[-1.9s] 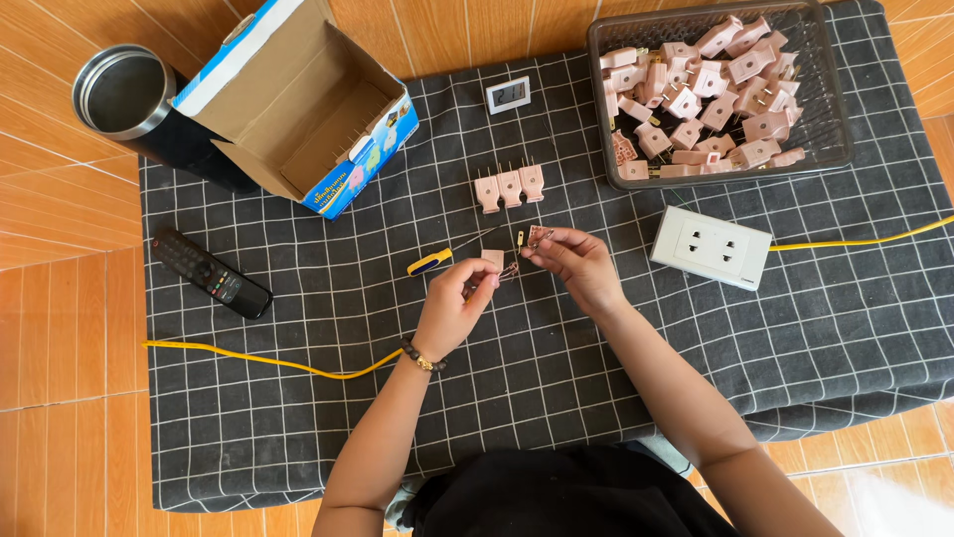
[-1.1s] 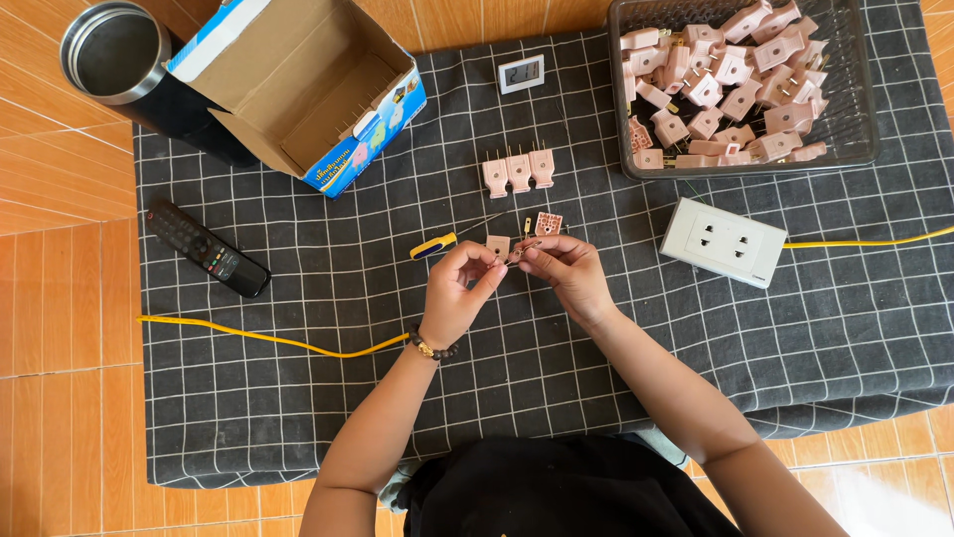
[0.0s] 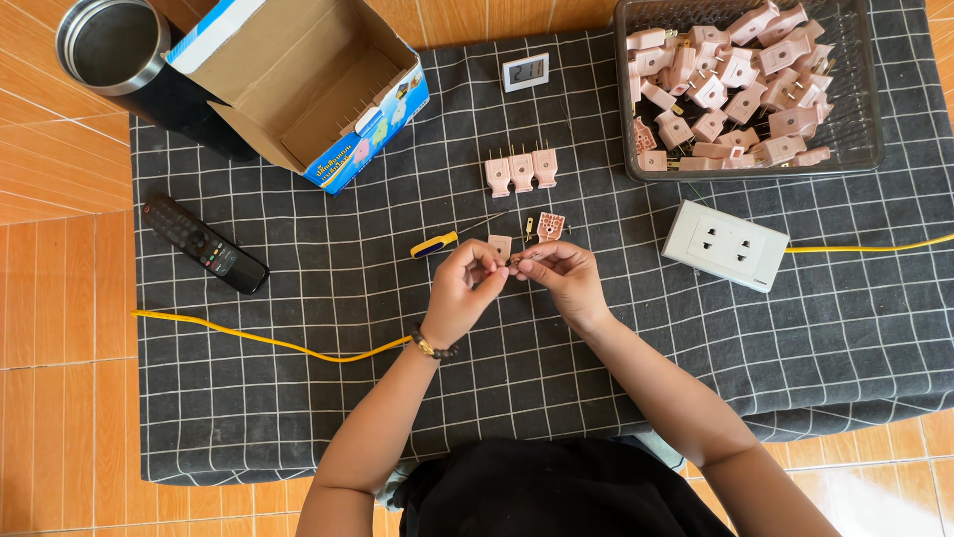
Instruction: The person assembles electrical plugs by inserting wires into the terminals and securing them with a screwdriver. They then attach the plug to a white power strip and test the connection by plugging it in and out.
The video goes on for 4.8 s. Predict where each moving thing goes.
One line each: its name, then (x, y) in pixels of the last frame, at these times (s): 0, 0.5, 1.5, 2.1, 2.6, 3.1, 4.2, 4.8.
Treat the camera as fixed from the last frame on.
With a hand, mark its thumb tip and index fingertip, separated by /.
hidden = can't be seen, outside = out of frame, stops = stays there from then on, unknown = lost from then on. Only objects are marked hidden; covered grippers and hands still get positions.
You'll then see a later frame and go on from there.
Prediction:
brass plug prong: (516, 261) (518, 263) (515, 266) (520, 274) (534, 261) (533, 262) (535, 272) (540, 284)
brass plug prong: (529, 227) (529, 227) (529, 227) (529, 227) (529, 227) (529, 227) (525, 240) (524, 262)
left hand: (506, 268)/(494, 271) (509, 271)/(483, 285) (499, 267)/(469, 278) (509, 278)/(477, 281) (502, 271)/(499, 261) (503, 269)/(500, 261) (507, 272)/(506, 265) (510, 277)/(513, 264)
right hand: (520, 261)/(522, 252) (511, 274)/(515, 268) (512, 269)/(513, 262) (524, 271)/(521, 267) (553, 230)/(548, 225) (557, 232)/(561, 205) (534, 243)/(536, 240) (528, 259)/(528, 247)

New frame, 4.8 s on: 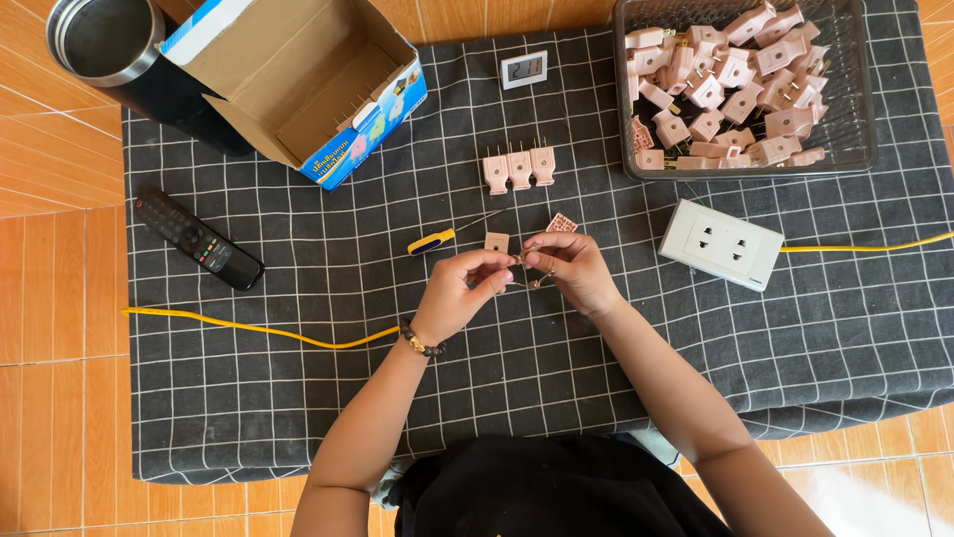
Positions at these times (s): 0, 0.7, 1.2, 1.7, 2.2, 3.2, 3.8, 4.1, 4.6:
yellow-handled screwdriver: (447, 234) (455, 233) (466, 234) (482, 251) stops
brass plug prong: (522, 258) (552, 228) (569, 218) (567, 219) (559, 226) stops
left hand: (508, 273)/(512, 260) (468, 249)/(472, 236) (447, 237)/(459, 230) (481, 260)/(487, 243) (471, 256)/(483, 239) (462, 256)/(477, 243) (471, 253)/(478, 237) (473, 257)/(477, 240) (461, 250)/(471, 244)
right hand: (526, 255)/(526, 243) (560, 223)/(559, 218) (571, 217)/(569, 210) (567, 221)/(566, 216) (563, 228)/(565, 224) stops

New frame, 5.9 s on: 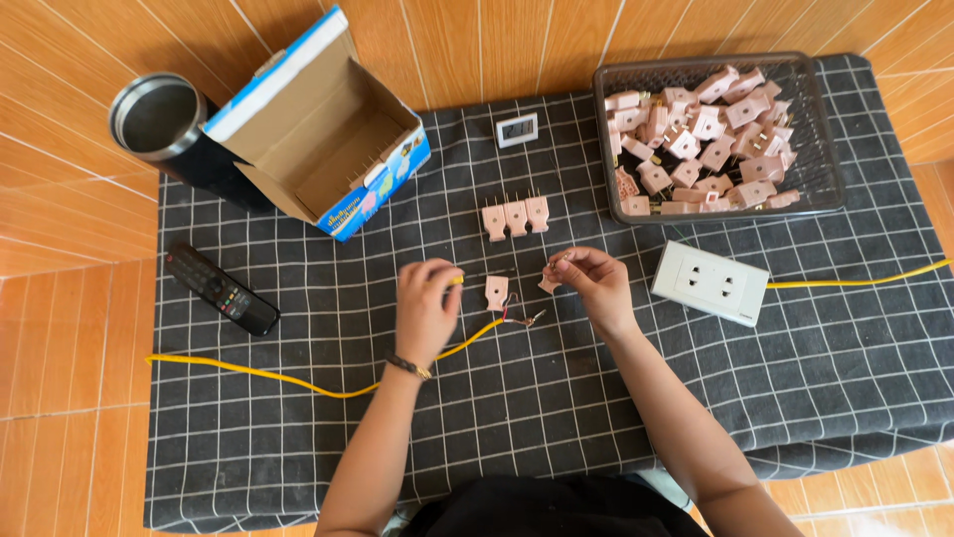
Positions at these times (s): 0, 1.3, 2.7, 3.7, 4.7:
brass plug prong: (553, 267) (521, 303) (515, 306) (517, 305) (520, 298)
left hand: (457, 285)/(460, 274) (511, 308)/(514, 306) (504, 307)/(505, 306) (506, 308)/(507, 306) (511, 313)/(513, 310)
right hand: (560, 261)/(560, 259) (526, 294)/(528, 291) (518, 312)/(520, 301) (520, 313)/(525, 304) (514, 302)/(517, 298)

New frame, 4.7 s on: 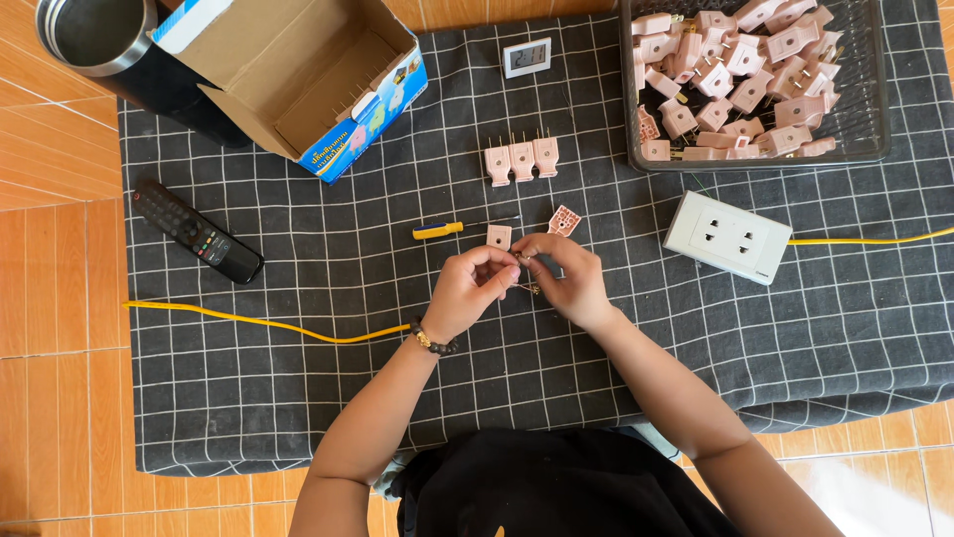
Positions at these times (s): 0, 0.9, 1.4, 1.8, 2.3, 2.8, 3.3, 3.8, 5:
yellow-handled screwdriver: (455, 227) (455, 227) (455, 227) (455, 227) (455, 227) (447, 221) (448, 247) (459, 250) (460, 251)
brass plug prong: (534, 286) (521, 283) (527, 283) (528, 282) (526, 283) (534, 272) stops
brass plug prong: (526, 255) (520, 259) (520, 254) (526, 252) (524, 254) (531, 245) (531, 243) (536, 239) (538, 238)
left hand: (516, 271)/(518, 267) (510, 267)/(511, 272) (516, 261)/(512, 261) (512, 264)/(520, 262) (513, 267)/(518, 264) (413, 228)/(432, 208) (443, 246)/(447, 237) (453, 245)/(464, 241) (453, 251)/(462, 228)
right hand: (519, 259)/(523, 255) (516, 262)/(521, 252) (517, 259)/(523, 248) (526, 259)/(526, 251) (523, 258)/(525, 250) (534, 243)/(537, 239) stops

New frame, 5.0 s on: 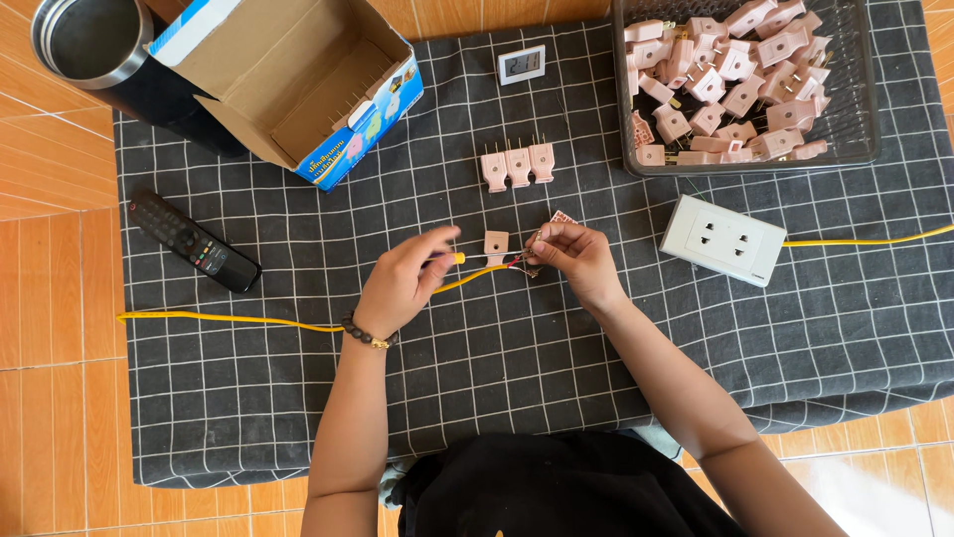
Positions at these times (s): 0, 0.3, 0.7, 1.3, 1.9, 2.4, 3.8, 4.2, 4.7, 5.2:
yellow cable with stripped wire ends: (322, 328) (323, 323) (323, 322) (328, 327) (321, 330) (322, 336) (323, 338) (325, 336) (327, 343) (326, 347)
yellow-handled screwdriver: (456, 258) (459, 256) (455, 252) (493, 308) (453, 274) (426, 248) (408, 229) stops
brass plug prong: (534, 272) (535, 270) (535, 267) (537, 278) (485, 209) (502, 215) (474, 225) (486, 227) (494, 229) (497, 232)
brass plug prong: (534, 243) (535, 243) (535, 240) (531, 247) (518, 232) (526, 243) (521, 241) (528, 239) (533, 244) (531, 247)
pink plug half with ribbed interior: (562, 221) (562, 221) (562, 221) (562, 221) (562, 221) (562, 221) (552, 239) (530, 254) (524, 257) (523, 260)
left hand: (449, 258)/(458, 235) (459, 261)/(472, 244) (455, 256)/(465, 241) (512, 285)/(495, 295) (483, 252)/(463, 275) (439, 230)/(421, 227) (490, 264)/(490, 263) (501, 263)/(497, 264) (505, 267)/(500, 270) (507, 271)/(501, 273)
right hand: (534, 244)/(537, 240) (538, 239)/(542, 237) (539, 237)/(542, 234) (532, 246)/(535, 241) (525, 255)/(514, 234) (528, 247)/(523, 241) (544, 235)/(542, 224) (508, 266)/(509, 241) (507, 280)/(503, 248) (514, 265)/(505, 249)

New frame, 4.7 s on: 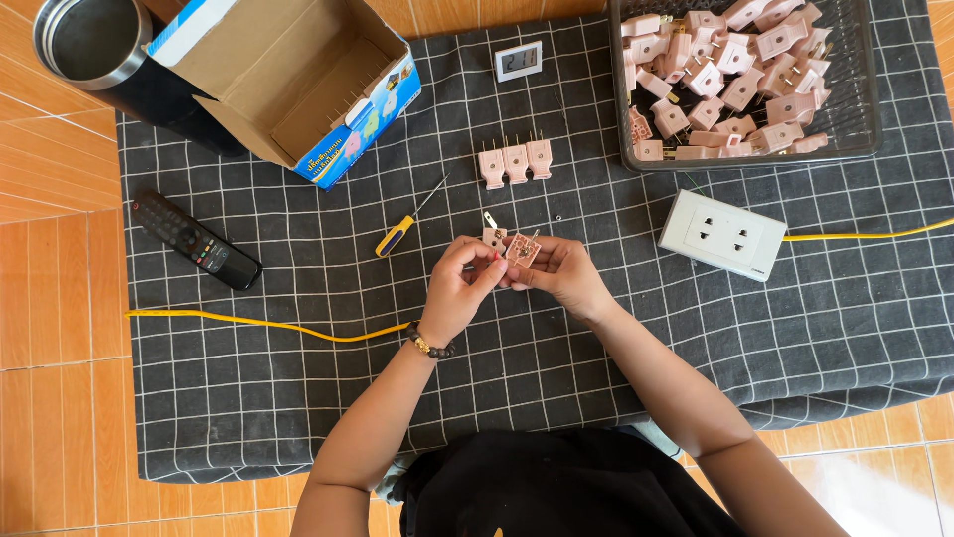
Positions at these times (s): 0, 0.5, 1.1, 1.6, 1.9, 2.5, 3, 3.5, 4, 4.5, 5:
yellow cable with stripped wire ends: (326, 337) (326, 342) (326, 332) (330, 318) (332, 321) (335, 356) (335, 356) (336, 357) (337, 357) (338, 358) (320, 370)
brass plug prong: (492, 224) (495, 227) (518, 222) (528, 221) (521, 234) (492, 275) (493, 277) (492, 285) (492, 290) (491, 282) (464, 334)
brass plug prong: (531, 239) (529, 242) (539, 241) (553, 227) (549, 229) (513, 257) (509, 267) (505, 277) (504, 284) (506, 282) (477, 328)
pink plug half with ribbed interior: (522, 251) (521, 254) (529, 244) (535, 240) (532, 247) (504, 281) (504, 292) (503, 302) (502, 307) (503, 302) (477, 347)
left hand: (503, 261)/(498, 264) (505, 265)/(499, 268) (498, 262)/(495, 264) (510, 271)/(511, 279) (511, 277)/(509, 278) (490, 268)/(498, 264) (488, 269)/(498, 273) (491, 277)/(500, 282) (495, 282)/(502, 284) (506, 293)/(514, 270) (495, 279)/(505, 242)
right hand: (505, 275)/(501, 243) (512, 259)/(504, 243) (526, 242)/(513, 233) (540, 231)/(521, 226) (537, 238)/(519, 237) (494, 272)/(480, 275) (493, 284)/(479, 295) (495, 299)/(486, 312) (497, 308)/(488, 319) (495, 305)/(481, 307) (474, 353)/(458, 353)

